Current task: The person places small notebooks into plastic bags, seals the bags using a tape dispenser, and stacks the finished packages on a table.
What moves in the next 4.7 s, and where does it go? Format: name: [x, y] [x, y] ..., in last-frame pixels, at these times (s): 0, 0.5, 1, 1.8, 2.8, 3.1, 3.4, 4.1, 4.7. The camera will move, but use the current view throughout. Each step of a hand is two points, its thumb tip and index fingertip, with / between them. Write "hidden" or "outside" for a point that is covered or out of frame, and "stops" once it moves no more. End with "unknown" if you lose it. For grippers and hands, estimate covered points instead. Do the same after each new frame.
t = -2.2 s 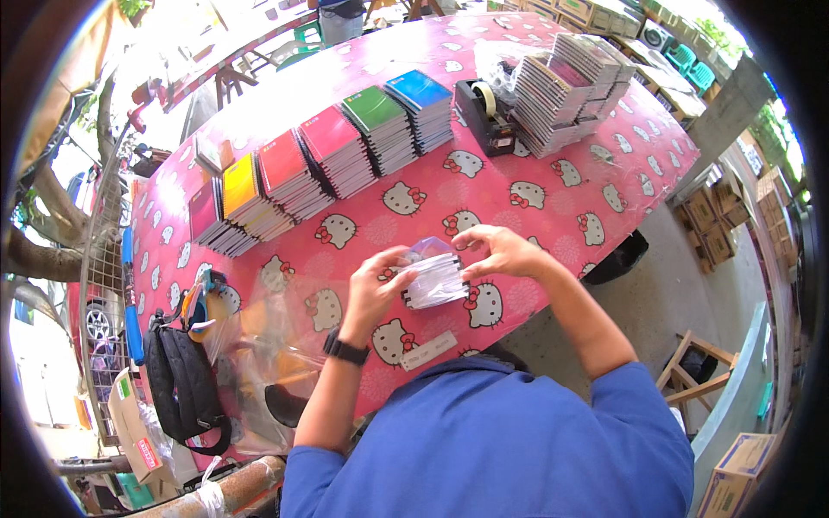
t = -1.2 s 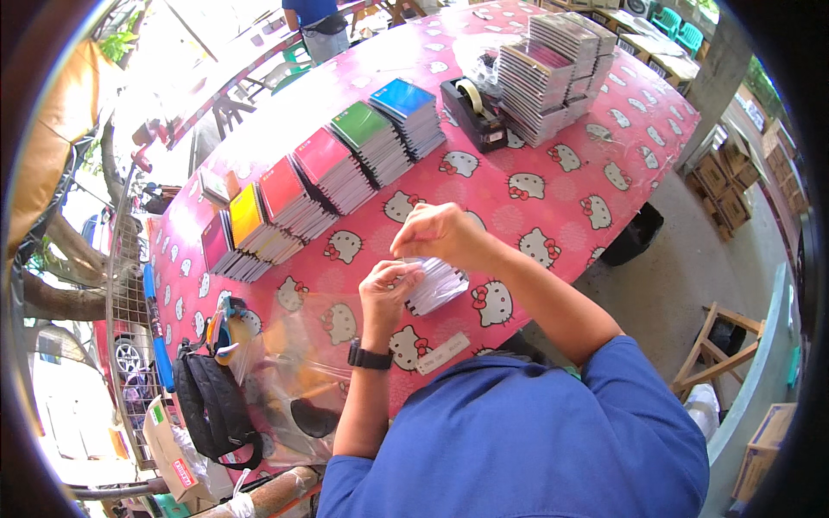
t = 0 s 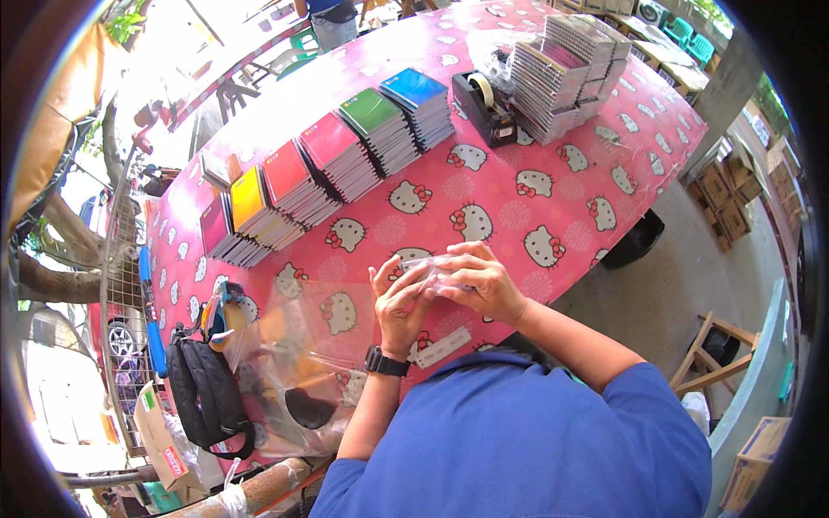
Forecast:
plastic-wrapped notebook bundle with purple cover: [429, 278] [438, 281] [434, 295] [434, 293] [444, 280] [441, 265] [500, 166] [552, 44] hidden
left hand: [436, 291]/[433, 278] [425, 273]/[400, 244] [463, 332]/[448, 293] [461, 326]/[448, 290] [470, 320]/[462, 261] [441, 283]/[434, 231] [496, 162]/[420, 126] [402, 329]/[386, 325] [304, 401]/[296, 399]
right hand: [444, 293]/[446, 280] [436, 266]/[441, 259] [467, 161]/[467, 159] [466, 159]/[468, 164] [437, 264]/[453, 269] [465, 263]/[469, 235] [508, 217]/[515, 152] [542, 50]/[540, 39] [352, 398]/[348, 394]

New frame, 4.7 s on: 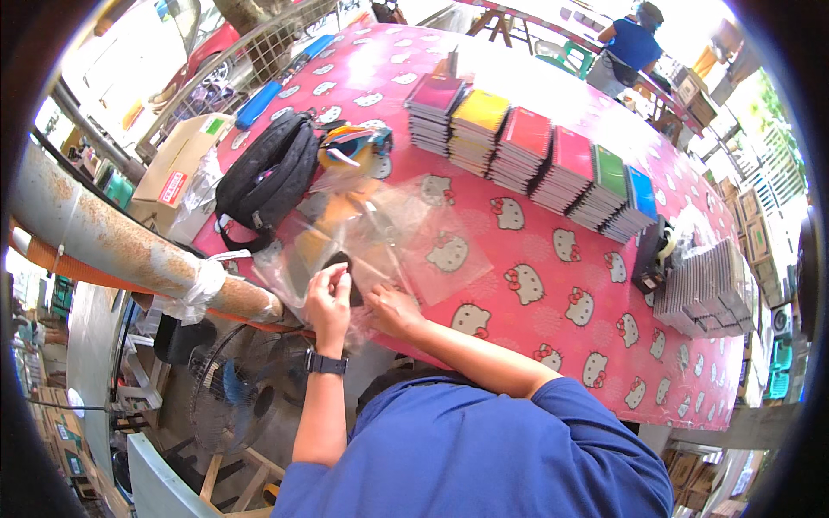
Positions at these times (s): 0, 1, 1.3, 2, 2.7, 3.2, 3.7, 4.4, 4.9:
clear plastic wrapping sheet: [395, 253] [384, 248] [401, 238] [686, 291] [510, 286] [489, 266] [472, 255] [477, 249] [474, 230]
curved black plastic piece: [341, 275] [274, 216] [319, 221] stops
purple spiral notebook: [437, 93] [437, 93] [437, 93] [437, 93] [437, 93] [437, 93] [437, 93] [440, 86] [543, 284]
left hand: [348, 275]/[343, 266] [263, 227]/[268, 231] [368, 247]/[330, 217] [465, 246]/[467, 229] [488, 268]/[488, 229] [528, 294]/[536, 265] [529, 306]/[537, 293] [537, 307]/[544, 289] [518, 245]/[534, 257]
right hand: [372, 312]/[373, 305] [392, 256]/[377, 263] [398, 259]/[390, 262] [602, 324]/[604, 324] [511, 322]/[532, 296] [558, 254]/[570, 238] [404, 115]/[398, 98] [415, 107]/[414, 102] [557, 260]/[552, 253]

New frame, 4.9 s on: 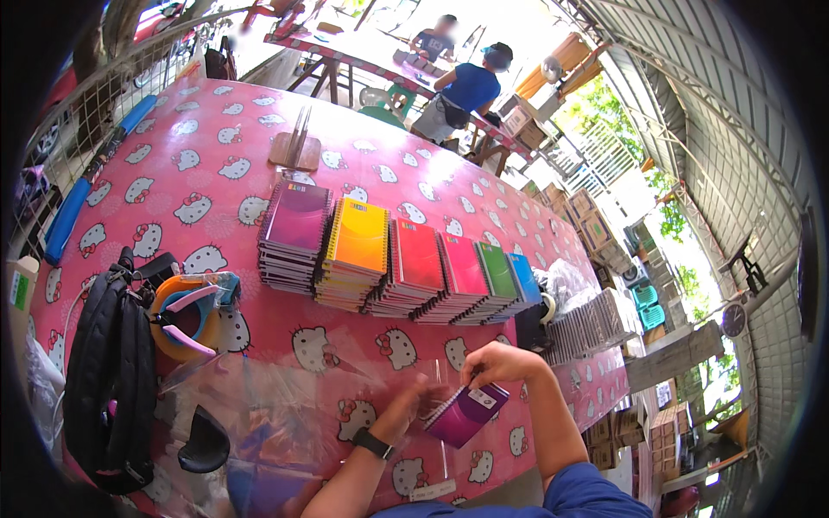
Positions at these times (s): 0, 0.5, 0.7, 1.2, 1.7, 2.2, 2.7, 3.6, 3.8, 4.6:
purple spiral notebook: [466, 413] [437, 427] [438, 424] [440, 417] [442, 409] [436, 402] [434, 398] hidden hidden hidden
yellow spiral notebook: [360, 234] [360, 234] [366, 229] [361, 227] [408, 259] [463, 416] [455, 414] [438, 411] [429, 412] [432, 406]
red spiral notebook: [418, 254] [418, 254] [418, 254] [418, 254] [418, 254] [418, 254] [415, 247] [467, 413] [454, 405] [457, 408]
pink spiral notebook: [464, 264] [464, 264] [464, 264] [464, 264] [464, 264] [464, 264] [464, 264] [464, 264] [464, 264] [479, 278]
left hand: [420, 377]/[437, 380] [437, 410]/[432, 398] [441, 410]/[439, 395] [433, 405]/[432, 394] [442, 408]/[433, 401] [447, 411]/[430, 401] [444, 419]/[424, 404] [449, 408]/[429, 399] [444, 418]/[419, 394] [450, 418]/[422, 393]
right hand: [474, 389]/[466, 382] [349, 284]/[353, 261] [333, 266]/[330, 253] [322, 264]/[315, 252] [467, 244]/[465, 235] [453, 387]/[448, 380] [387, 286]/[393, 256] [465, 404]/[455, 394] [441, 344]/[441, 327] [507, 284]/[502, 270]

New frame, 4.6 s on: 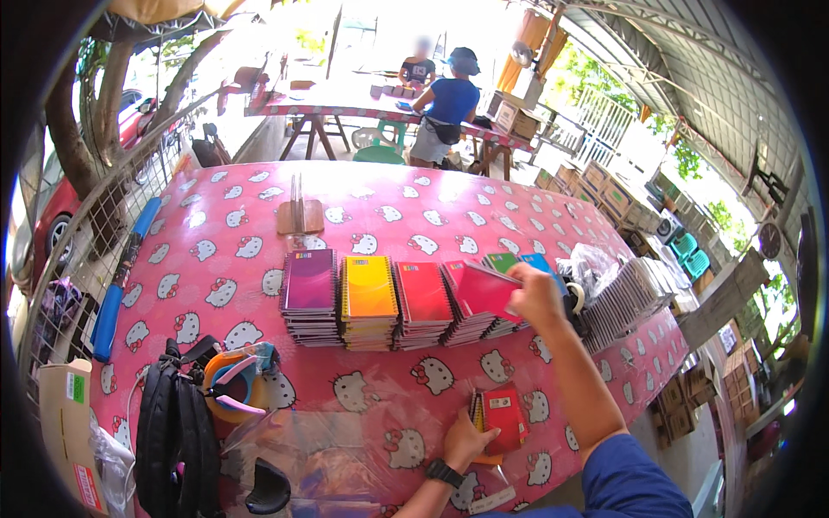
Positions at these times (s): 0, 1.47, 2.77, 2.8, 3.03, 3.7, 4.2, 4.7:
pink spiral notebook: [490, 291] hidden [462, 422] [465, 420] [461, 422] hidden hidden hidden
green spiral notebook: [503, 263] [503, 263] [485, 433] [488, 432] [484, 431] hidden hidden hidden
blue spiral notebook: [540, 267] [540, 267] [540, 267] [540, 273] [557, 278] [515, 456] [497, 449] [493, 442]
left hand: [498, 429]/[468, 411] [490, 453]/[480, 422] [475, 430]/[462, 414] [477, 429]/[465, 413] [476, 428]/[460, 414] [502, 467]/[488, 419] [493, 459]/[474, 415] [494, 449]/[473, 421]
right hand: [519, 288]/[512, 277] [490, 453]/[500, 415] [527, 304]/[535, 281] [537, 297]/[545, 274] [564, 300]/[564, 297] [510, 460]/[507, 416] [477, 449]/[488, 411] [476, 445]/[487, 405]

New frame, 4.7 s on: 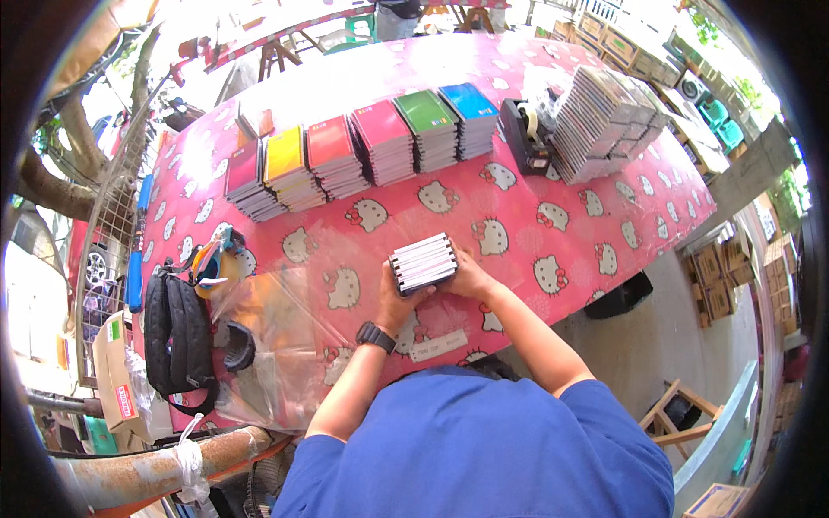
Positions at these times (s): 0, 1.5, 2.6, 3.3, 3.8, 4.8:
clear plastic wrapping sheet: [402, 278] [407, 272] [423, 260] [417, 269] [448, 264] [452, 252]
blue spiral notebook: [427, 280] [416, 266] [443, 255] [432, 265] [448, 255] [456, 258]
left hand: [434, 288]/[406, 258] [439, 270]/[382, 258] [440, 259]/[404, 253] [384, 278]/[368, 269] [439, 280]/[438, 253] [449, 279]/[438, 247]
right hand: [430, 289]/[434, 243] [420, 216]/[430, 203] [456, 249]/[457, 217] [465, 284]/[461, 281] [418, 254]/[437, 259] [471, 252]/[449, 255]

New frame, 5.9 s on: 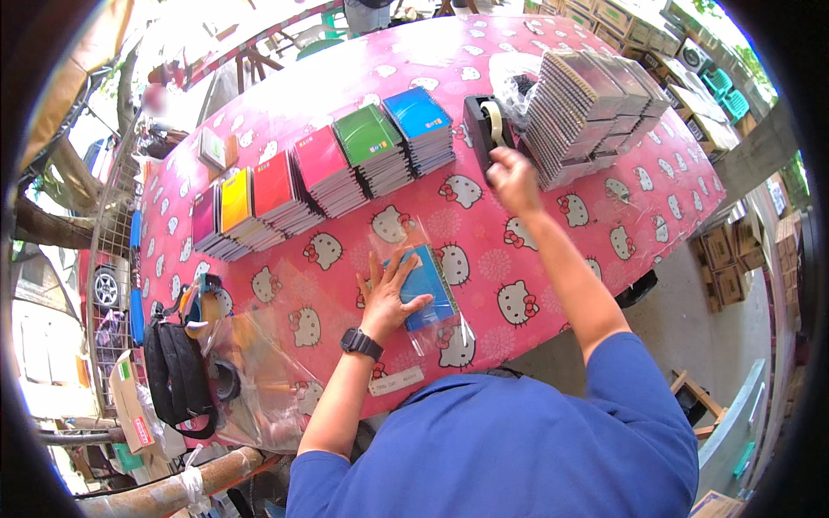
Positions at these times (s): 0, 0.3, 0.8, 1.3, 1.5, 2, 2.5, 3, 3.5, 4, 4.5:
clear plastic wrapping sheet: [420, 285] [420, 285] [422, 285] [423, 285] [423, 283] [426, 291] [417, 278] [410, 296] stops
right hand: [493, 166]/[492, 152] [504, 141]/[507, 148] [523, 183]/[522, 182] [407, 277]/[433, 255] [441, 279]/[470, 261] [472, 296]/[448, 260] [434, 316]/[433, 252] [424, 337]/[420, 254] [466, 329]/[431, 316] [460, 331]/[426, 314] [490, 139]/[498, 145]

